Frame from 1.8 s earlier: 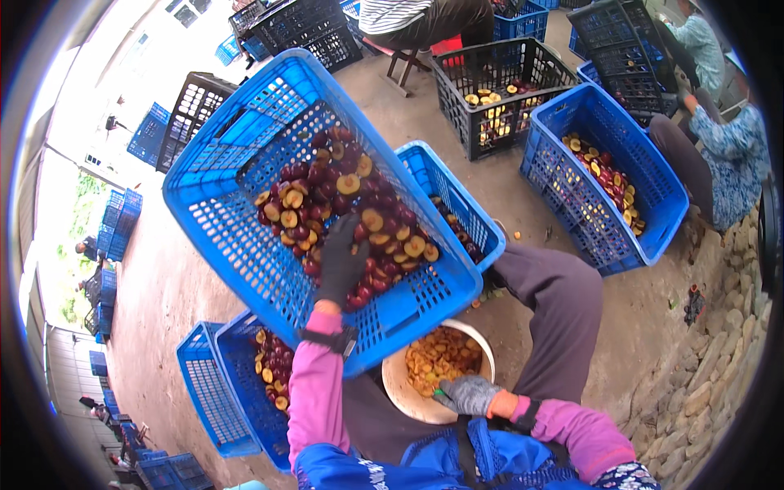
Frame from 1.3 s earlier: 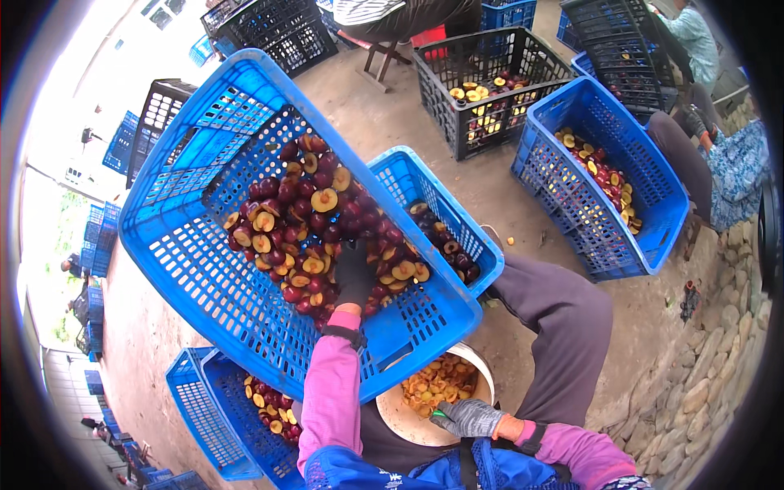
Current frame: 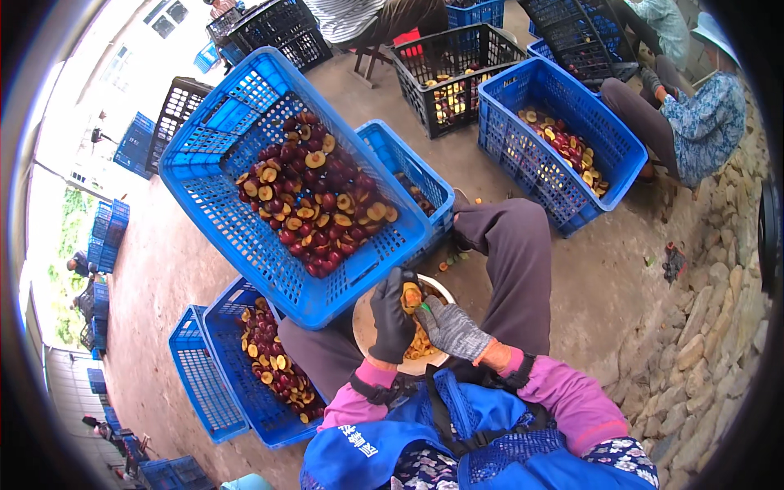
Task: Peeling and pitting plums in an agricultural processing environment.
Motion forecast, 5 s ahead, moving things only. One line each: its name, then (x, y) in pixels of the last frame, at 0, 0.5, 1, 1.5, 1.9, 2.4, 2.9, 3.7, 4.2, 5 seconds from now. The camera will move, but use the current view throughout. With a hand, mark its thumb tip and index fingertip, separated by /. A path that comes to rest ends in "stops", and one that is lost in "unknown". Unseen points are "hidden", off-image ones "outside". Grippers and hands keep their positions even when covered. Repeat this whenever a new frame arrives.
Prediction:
green-handled pitting tool: (425, 307) (426, 291) (410, 291) (399, 341) (408, 344) (410, 288) (417, 302) (415, 302) (402, 341) (414, 338)
plum half: (410, 296) (426, 282) (406, 272) hidden hidden hidden hidden hidden hidden hidden
plum half: hidden hidden hidden hidden hidden (346, 243) (401, 292) (334, 308) (299, 315) hidden
left hand: (410, 286)/(413, 280) (426, 255)/(434, 269) (393, 247)/(413, 253) (263, 288)/(258, 287) (349, 227)/(332, 221) (360, 250)/(345, 233) (394, 294)/(386, 272) (423, 277)/(422, 291) (285, 291)/(300, 301) (346, 215)/(347, 209)
right hand: (421, 320)/(418, 309) (424, 324)/(416, 300) (425, 324)/(407, 305) (402, 346)/(411, 340) (408, 347)/(419, 346) (415, 305)/(411, 293) (411, 310)/(410, 298) (424, 339)/(409, 320) (403, 348)/(411, 342) (417, 345)/(414, 339)

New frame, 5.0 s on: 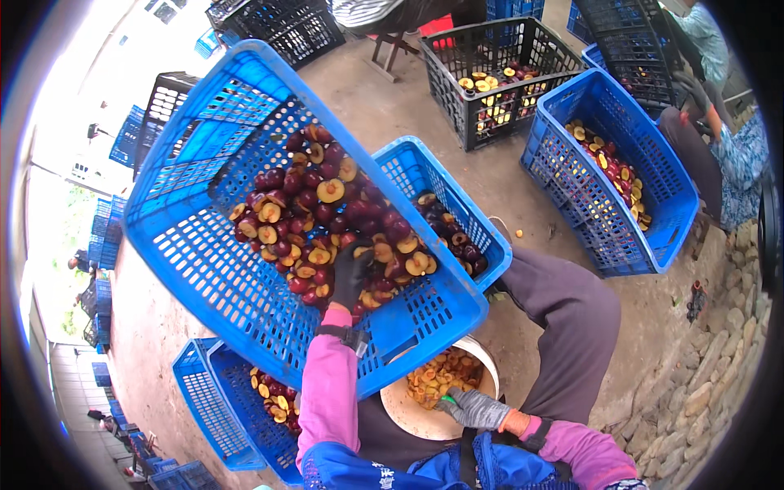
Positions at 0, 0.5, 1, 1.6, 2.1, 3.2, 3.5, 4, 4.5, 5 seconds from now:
green-handled pitting tool: (447, 399) (439, 383) (442, 396) (441, 388) (443, 375) (441, 411) (444, 404) (462, 360) (470, 398) (474, 399)
plum half: (364, 254) (408, 378) (429, 404) (441, 404) hidden hidden hidden hidden hidden hidden
plum half: hidden hidden hidden hidden hidden hidden hidden (392, 314) (457, 408) (475, 412)
left hand: (371, 257)/(372, 247) (421, 374)/(414, 365) (433, 402)/(429, 399) (412, 382)/(447, 387) (464, 374)/(475, 399) (325, 327)/(321, 317) (387, 259)/(372, 249) (382, 308)/(398, 297) (463, 406)/(459, 394) (472, 382)/(486, 396)
right hand: (450, 407)/(447, 400) (439, 394)/(436, 378) (445, 405)/(445, 389) (439, 407)/(431, 392) (453, 402)/(438, 387) (440, 413)/(449, 403) (443, 412)/(452, 402) (469, 384)/(461, 372) (468, 409)/(470, 387) (466, 410)/(462, 395)

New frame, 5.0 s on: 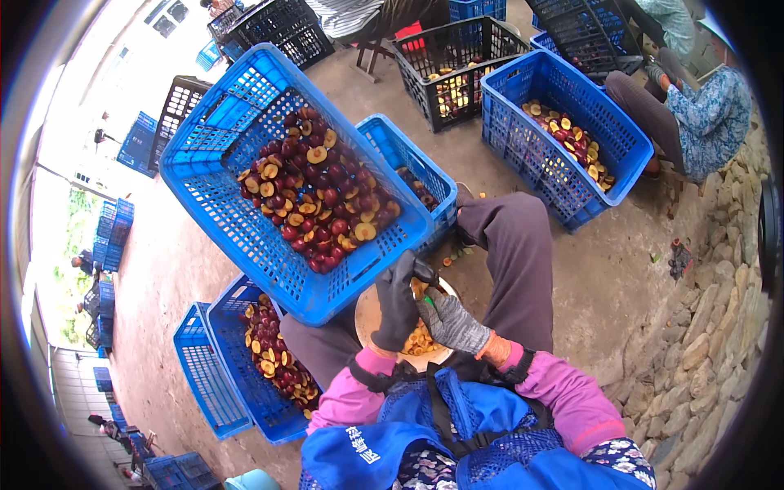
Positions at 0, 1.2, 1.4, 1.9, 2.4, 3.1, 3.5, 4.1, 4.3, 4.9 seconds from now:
green-handled pitting tool: (428, 300) (406, 300) (406, 328) (406, 340) (401, 330) (407, 278) (420, 297) (421, 299) (405, 316) (410, 333)
plum half: (418, 289) (399, 280) (329, 297) hidden hidden hidden hidden hidden hidden hidden
plum half: (365, 230) (365, 230) (365, 230) (367, 235) (375, 231) (384, 270) (406, 284) (419, 283) (380, 283) hidden
left hand: (410, 255)/(427, 275) (365, 249)/(402, 271) (297, 276)/(326, 281) (367, 237)/(356, 229) (371, 226)/(370, 219) (394, 269)/(364, 240) (396, 270)/(397, 261) (406, 260)/(430, 266) (352, 261)/(377, 254) (344, 243)/(341, 247)
right hand: (421, 311)/(416, 295) (427, 324)/(406, 315) (418, 341)/(402, 333) (407, 346)/(416, 341) (409, 345)/(407, 337) (402, 293)/(408, 276) (415, 304)/(414, 284) (435, 323)/(425, 314) (427, 342)/(419, 334) (408, 338)/(421, 333)

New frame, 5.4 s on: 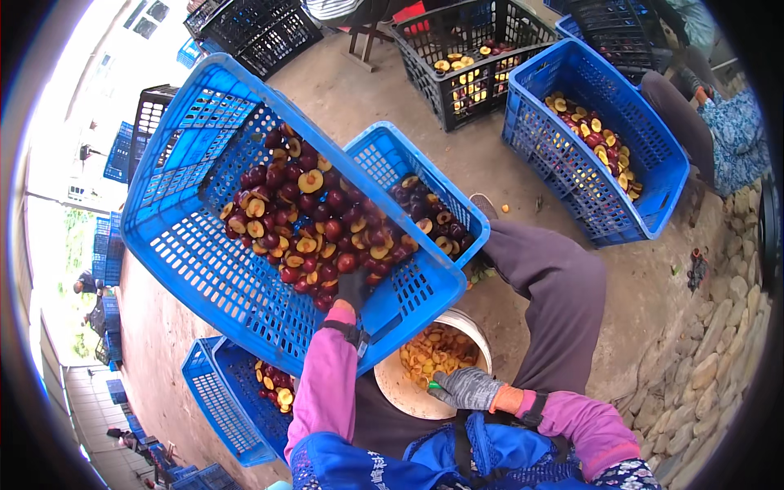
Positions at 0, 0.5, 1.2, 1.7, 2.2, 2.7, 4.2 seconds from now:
green-handled pitting tool: (434, 385) (446, 356) (457, 384) (447, 376) (451, 376) (441, 389) hidden
plum half: hidden (341, 315) (439, 384) (434, 392) (433, 389) (432, 386) hidden
left hand: (377, 281)/(374, 268) (340, 304)/(343, 284) (402, 364)/(441, 364) (403, 368)/(437, 375) (450, 372)/(459, 388) (382, 353)/(423, 378) (371, 279)/(372, 283)
right hand: (434, 390)/(443, 384) (442, 371)/(440, 352) (450, 390)/(448, 376) (442, 392)/(435, 376) (445, 395)/(434, 383) (456, 416)/(432, 395) outside

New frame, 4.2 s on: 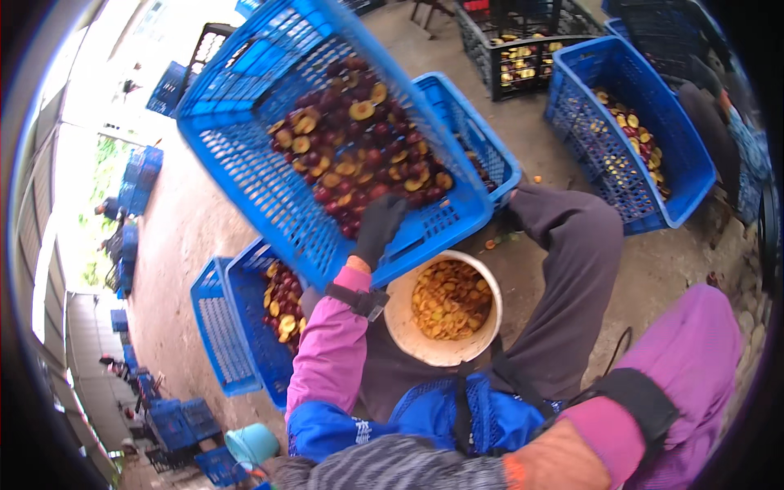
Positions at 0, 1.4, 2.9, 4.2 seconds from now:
green-handled pitting tool: hidden (453, 282) (454, 311) (435, 326)
plum half: hidden (428, 272) (439, 301) (347, 291)
left hand: (404, 201)/(403, 209) (437, 279)/(438, 249) (418, 270)/(443, 287) (320, 261)/(348, 272)
right hand: (347, 466)/(328, 448) (454, 300)/(451, 279) (447, 332)/(441, 310) (442, 339)/(437, 328)

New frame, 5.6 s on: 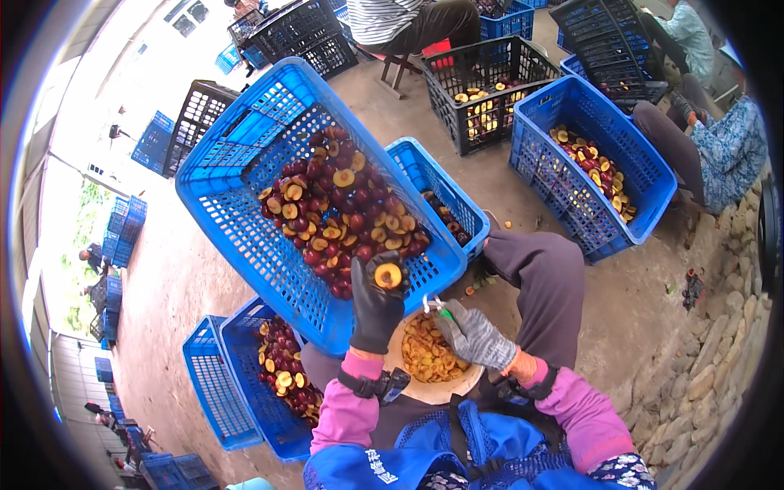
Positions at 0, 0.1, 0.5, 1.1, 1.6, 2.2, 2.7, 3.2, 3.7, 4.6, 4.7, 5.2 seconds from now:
green-handled pitting tool: (445, 312) (438, 315) (443, 330) (444, 328) (443, 329) (437, 326) (439, 347) (460, 319) (494, 230) (457, 295) (448, 311) (461, 333)
plum half: (387, 276) (401, 296) (426, 324) hidden hidden hidden (419, 310) (426, 324) hidden hidden hidden hidden
plum half: hidden hidden hidden hidden hidden hidden hidden hidden hidden (400, 280) (419, 297) (450, 322)
left hand: (398, 269)/(391, 256) (405, 290)/(396, 276) (423, 320)/(405, 298) (428, 288)/(452, 313) (444, 288)/(456, 320) (439, 293)/(452, 322) (369, 290)/(415, 295) (435, 315)/(433, 299) (379, 227)/(381, 220) (411, 276)/(410, 261) (430, 299)/(424, 277) (450, 318)/(450, 298)
right hand: (443, 328)/(437, 312) (437, 330)/(432, 313) (441, 340)/(445, 328) (438, 345)/(437, 328) (442, 346)/(433, 334) (446, 355)/(432, 342) (457, 375)/(442, 361) (451, 332)/(449, 319) (483, 232)/(489, 225) (463, 306)/(459, 294) (452, 327)/(448, 312) (456, 344)/(454, 324)

